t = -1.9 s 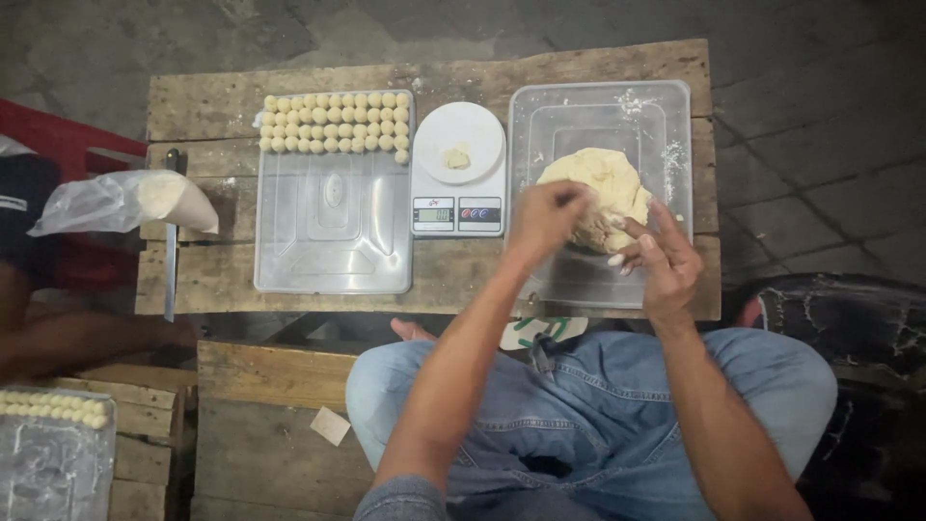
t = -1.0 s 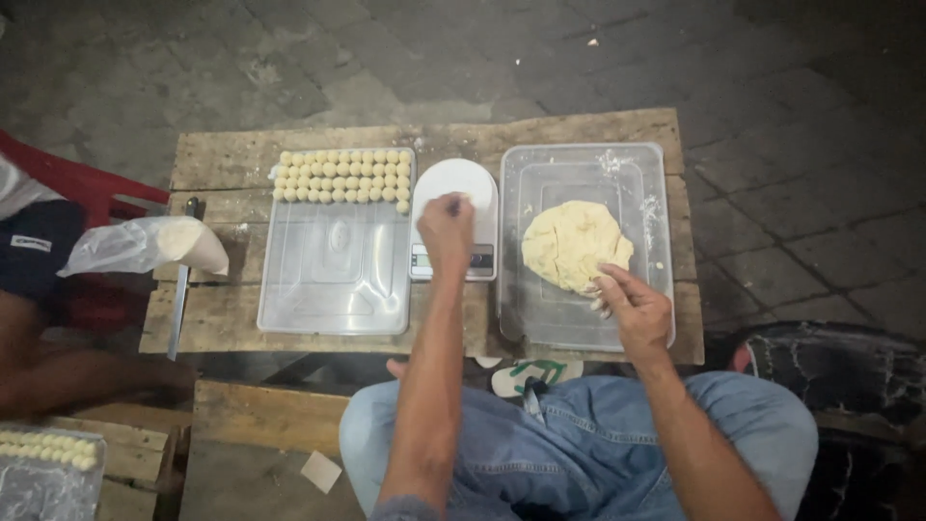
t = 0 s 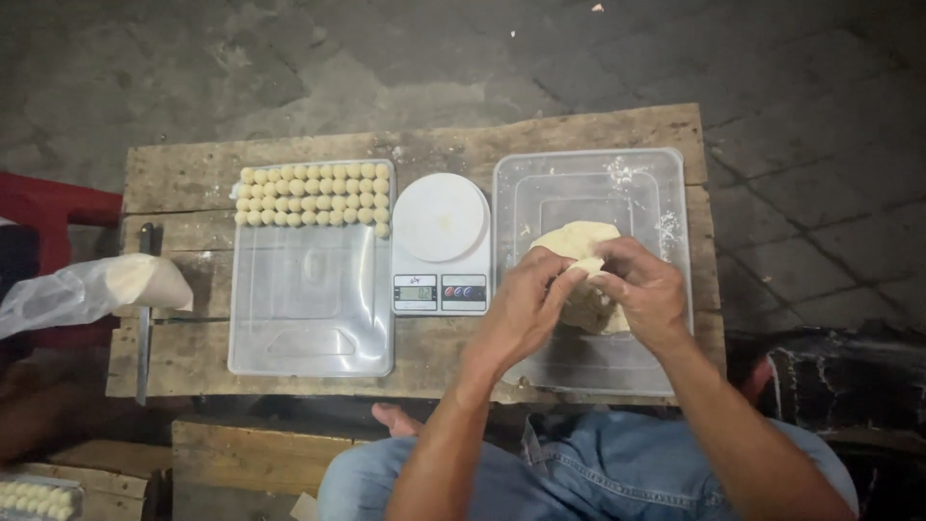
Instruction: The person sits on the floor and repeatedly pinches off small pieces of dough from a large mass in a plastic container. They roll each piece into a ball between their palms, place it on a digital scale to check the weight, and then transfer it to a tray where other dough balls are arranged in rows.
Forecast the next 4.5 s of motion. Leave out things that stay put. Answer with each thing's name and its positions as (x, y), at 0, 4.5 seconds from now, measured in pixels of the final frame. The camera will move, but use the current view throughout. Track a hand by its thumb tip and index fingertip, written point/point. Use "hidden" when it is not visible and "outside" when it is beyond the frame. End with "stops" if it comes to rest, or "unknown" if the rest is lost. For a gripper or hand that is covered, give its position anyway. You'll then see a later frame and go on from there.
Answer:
left hand: (579, 265)/(581, 266) (603, 303)/(610, 278)
right hand: (588, 275)/(601, 249) (595, 350)/(591, 280)

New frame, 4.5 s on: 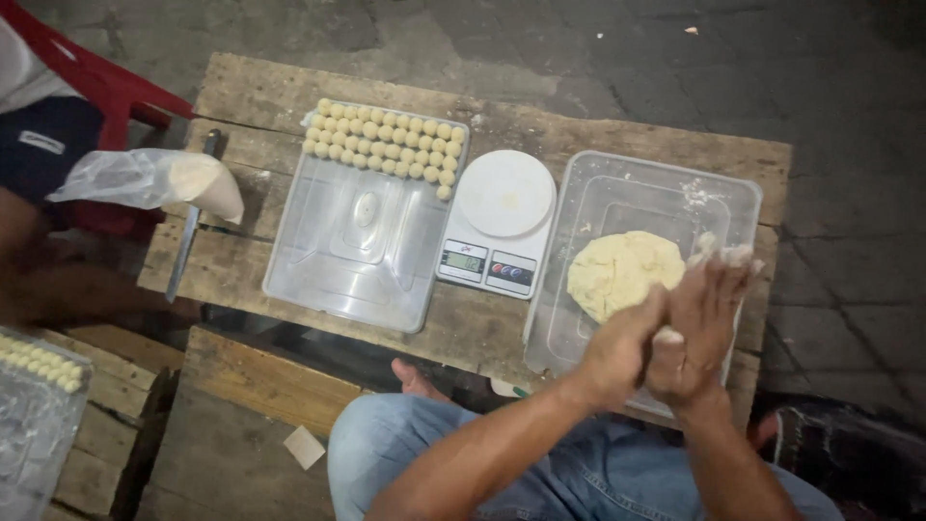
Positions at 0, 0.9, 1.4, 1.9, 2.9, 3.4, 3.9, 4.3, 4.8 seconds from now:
small yellow dough ball: hidden hidden (412, 171) (420, 186) stops
left hand: (664, 309)/(676, 287) (672, 305)/(670, 298) (422, 178)/(420, 161) (418, 189)/(416, 171) (420, 190)/(422, 186) (498, 244)/(508, 228) (612, 396)/(615, 380) (613, 386)/(637, 347) (618, 402)/(628, 334)
right hand: (646, 352)/(662, 283) (748, 287)/(779, 231) (797, 257)/(787, 226) (774, 254)/(761, 227) (722, 261)/(729, 246) (687, 321)/(699, 312) (641, 346)/(661, 330) (651, 350)/(663, 335) (686, 360)/(701, 344)

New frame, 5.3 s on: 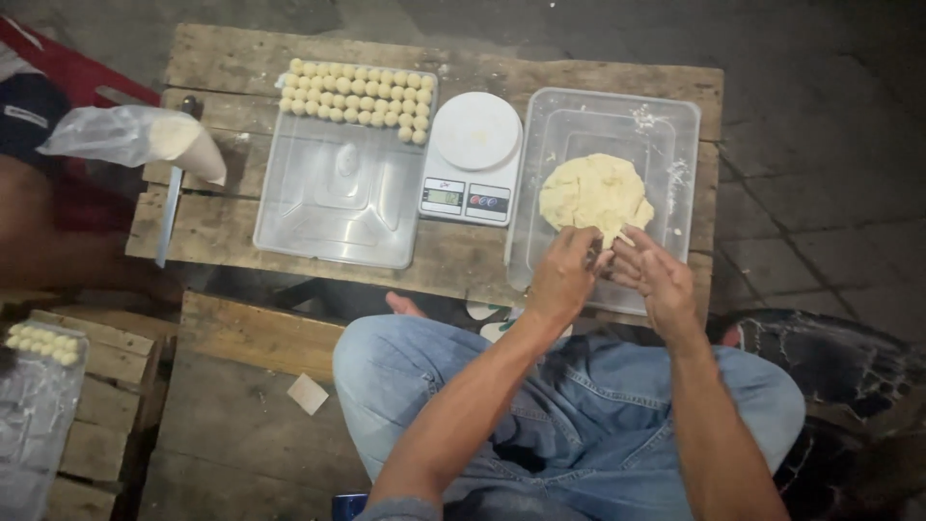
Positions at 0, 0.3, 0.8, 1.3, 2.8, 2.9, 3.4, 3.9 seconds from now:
small yellow dough ball: (602, 249) (568, 215) (488, 136) (483, 139) (559, 164) (592, 204) (591, 207) (605, 217)
left hand: (612, 258)/(598, 235) (576, 218)/(567, 208) (475, 147)/(474, 136) (597, 312)/(584, 317) (565, 167)/(560, 158) (585, 199)/(583, 184) (595, 202)/(584, 194) (604, 203)/(599, 206)
right hand: (648, 253)/(635, 229) (653, 238)/(659, 219) (664, 230)/(662, 224) (644, 228)/(649, 230) (613, 210)/(628, 181) (597, 209)/(608, 192) (601, 226)/(606, 215) (602, 224)/(616, 211)

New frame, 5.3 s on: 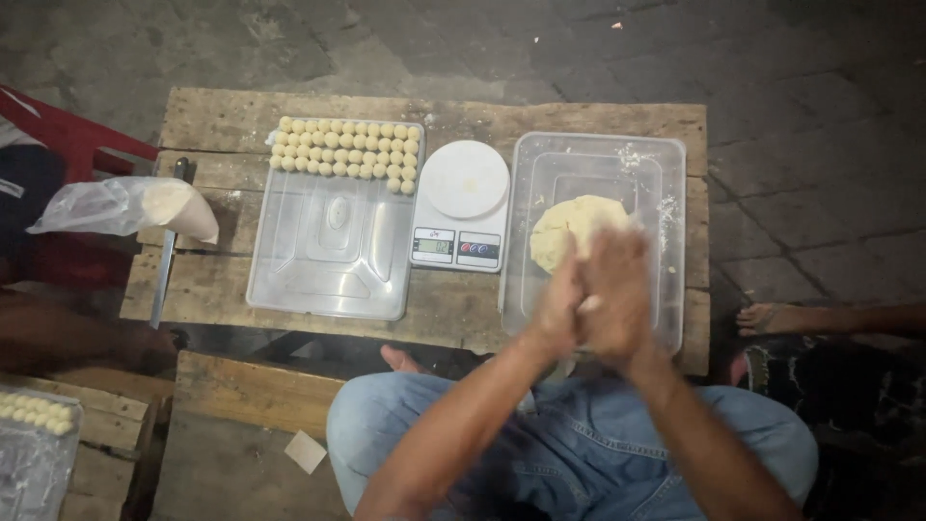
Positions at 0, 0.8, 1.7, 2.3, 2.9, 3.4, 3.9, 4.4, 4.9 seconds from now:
small yellow dough ball: hidden hidden hidden hidden hidden hidden (564, 277) (391, 176) (371, 180)
left hand: (582, 243)/(617, 239) (586, 251)/(619, 253) (583, 253)/(601, 242) (536, 250)/(567, 208) (559, 211)/(597, 196) (551, 274)/(558, 227) (552, 225)/(584, 243) (416, 173)/(404, 162) (368, 185)/(369, 168)
right hand: (582, 304)/(590, 230) (590, 301)/(586, 235) (553, 303)/(541, 232) (532, 316)/(529, 251) (553, 277)/(553, 212) (554, 248)/(552, 176) (655, 248)/(646, 177) (697, 275)/(671, 268) (682, 263)/(653, 267)

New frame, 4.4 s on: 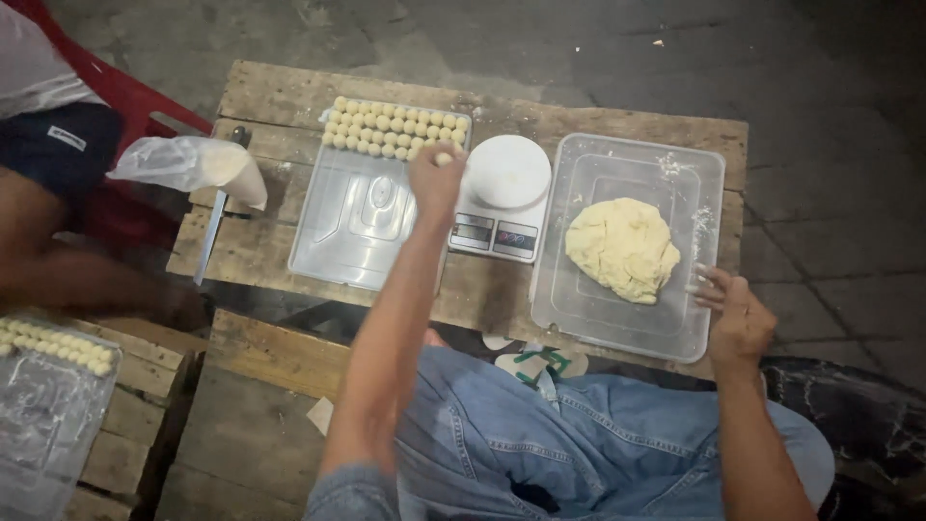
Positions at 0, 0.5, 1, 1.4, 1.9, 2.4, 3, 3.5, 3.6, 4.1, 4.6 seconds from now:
small yellow dough ball: (443, 159) (419, 162) hidden hidden hidden (425, 165) stops
small yellow dough piece: hidden hidden hidden hidden hidden hidden hidden (680, 299) (686, 297) (673, 271) (647, 266)
left hand: (468, 159)/(457, 148) (416, 168)/(419, 151) (417, 167)/(416, 154) (414, 172)/(412, 153) (462, 166)/(462, 143) (606, 326)/(608, 305) (628, 322)/(658, 287) (625, 320)/(643, 284) (625, 319)/(643, 283) (668, 298)/(659, 260) (643, 274)/(644, 261)
right hand: (736, 280)/(708, 273) (721, 268)/(690, 271) (721, 264)/(689, 270) (708, 264)/(687, 268) (680, 275)/(689, 272) (629, 297)/(662, 284) (653, 301)/(663, 289) (685, 309)/(694, 295) (694, 306)/(699, 291) (740, 300)/(699, 267) (668, 298)/(691, 255)

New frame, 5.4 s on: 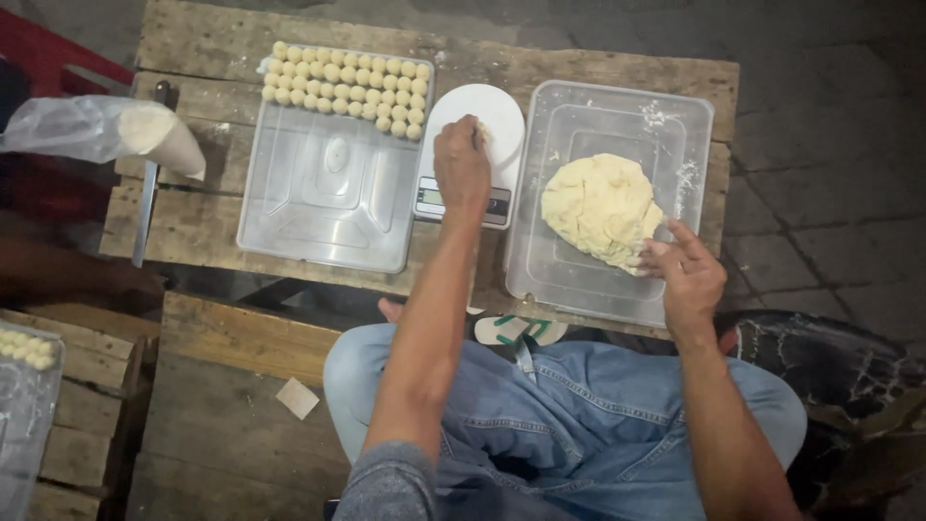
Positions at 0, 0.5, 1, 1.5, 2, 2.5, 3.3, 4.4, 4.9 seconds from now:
left hand: (473, 136)/(473, 121) (596, 195)/(610, 174) (623, 254)/(628, 265) (583, 224)/(586, 226) (602, 257)/(603, 250) (620, 249)/(614, 230) (489, 129)/(491, 123) (542, 365)/(527, 362) (550, 288)/(543, 266)
right hand: (657, 247)/(673, 222) (666, 237)/(673, 226) (653, 255)/(657, 243) (626, 273)/(640, 260) (630, 268)/(633, 260) (667, 251)/(654, 246) (685, 239)/(654, 231) (597, 334)/(602, 313) (626, 301)/(627, 282)

